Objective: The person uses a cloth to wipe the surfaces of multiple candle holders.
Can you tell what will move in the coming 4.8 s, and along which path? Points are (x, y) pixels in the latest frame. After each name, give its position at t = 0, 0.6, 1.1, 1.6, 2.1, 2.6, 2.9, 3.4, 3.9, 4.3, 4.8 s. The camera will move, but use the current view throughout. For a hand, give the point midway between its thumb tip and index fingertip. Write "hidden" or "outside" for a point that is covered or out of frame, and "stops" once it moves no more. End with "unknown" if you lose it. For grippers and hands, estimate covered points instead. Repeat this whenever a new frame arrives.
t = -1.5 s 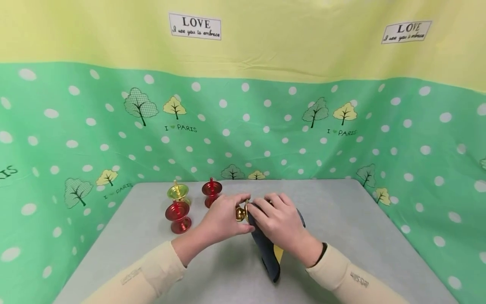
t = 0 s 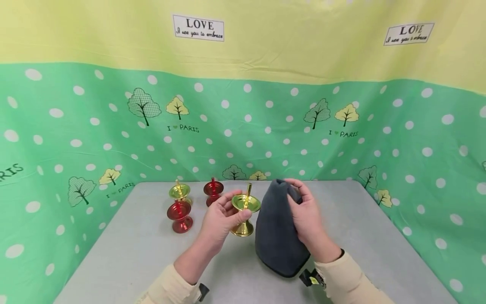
gold candle holder: (245, 213) (240, 211) (236, 206) (236, 210) (239, 216) (241, 234) (243, 220) (245, 222) (239, 215) (245, 231) (241, 218)
dark gray and yellow cloth: (279, 229) (251, 240) (247, 239) (253, 245) (260, 245) (267, 244) (278, 220) (269, 241) (258, 242) (272, 243) (276, 219)
left hand: (245, 203) (241, 201) (238, 200) (240, 204) (241, 210) (244, 227) (243, 214) (242, 211) (245, 211) (247, 229) (245, 217)
right hand: (280, 187) (247, 213) (245, 213) (245, 221) (249, 224) (258, 222) (273, 200) (261, 217) (251, 222) (259, 225) (268, 204)

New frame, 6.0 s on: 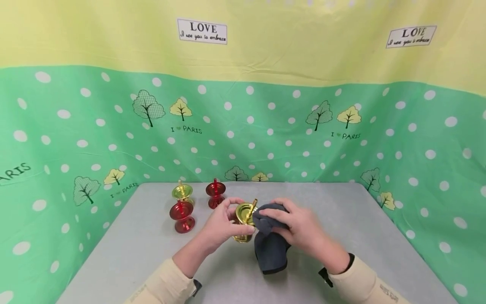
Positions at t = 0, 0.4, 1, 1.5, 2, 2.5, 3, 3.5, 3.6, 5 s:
dark gray and yellow cloth: (271, 238) (262, 242) (272, 229) (261, 235) (268, 236) (260, 237) (263, 240) (267, 238) stops
left hand: (247, 217) (247, 216) (234, 205) (240, 207) (238, 204) (244, 206) stops
right hand: (262, 222) (251, 226) (268, 207) (250, 219) (259, 217) (251, 221) (254, 223) (256, 215) stops

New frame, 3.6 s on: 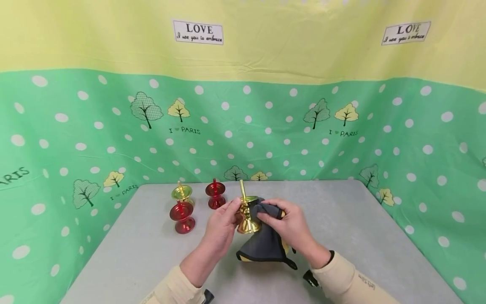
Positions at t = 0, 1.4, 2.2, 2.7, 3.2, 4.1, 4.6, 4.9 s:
dark gray and yellow cloth: (266, 236) (267, 235) (318, 218) (284, 237) (277, 240) (271, 241) (266, 243) (269, 239)
left hand: (241, 202) (242, 202) (249, 213) (250, 217) (250, 211) (250, 211) (244, 211) (243, 212)
right hand: (256, 213) (258, 213) (292, 199) (257, 221) (252, 223) (257, 218) (247, 227) (254, 220)

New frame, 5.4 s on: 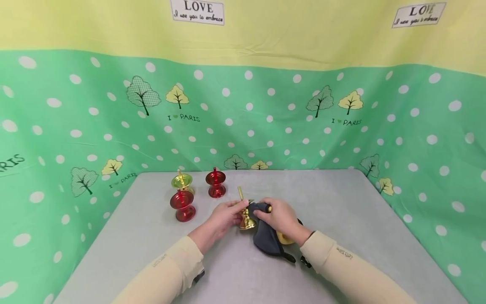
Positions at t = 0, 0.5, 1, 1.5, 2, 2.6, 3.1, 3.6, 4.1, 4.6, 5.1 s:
gold candle holder: (245, 211) (238, 215) (240, 216) (237, 213) (243, 207) (244, 202) (244, 186) (244, 179) (247, 176) (243, 175) (239, 170)
dark gray and yellow cloth: (269, 232) (265, 235) (266, 239) (266, 236) (266, 236) (265, 229) (269, 220) (264, 218) (262, 223) (258, 216) (264, 212)
left hand: (244, 204) (243, 206) (238, 206) (233, 202) (234, 208) (244, 203) (239, 190) (237, 184) (239, 179) (236, 177) (229, 175)
right hand: (251, 213) (244, 216) (246, 220) (245, 217) (244, 219) (248, 208) (254, 202) (254, 195) (253, 189) (251, 185) (256, 183)

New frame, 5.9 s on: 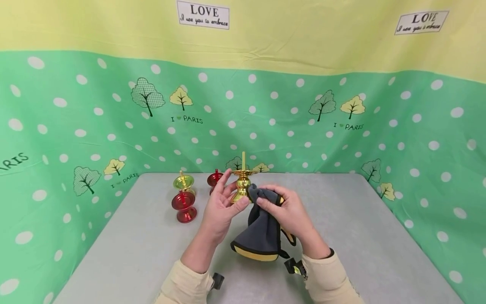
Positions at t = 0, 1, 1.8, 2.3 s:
gold candle holder: (243, 182) (242, 194) stops
dark gray and yellow cloth: (263, 226) (265, 233) (290, 232) (293, 231)
left hand: (236, 184) (244, 192) (242, 197) (239, 195)
right hand: (254, 196) (252, 205) (279, 199) (284, 199)

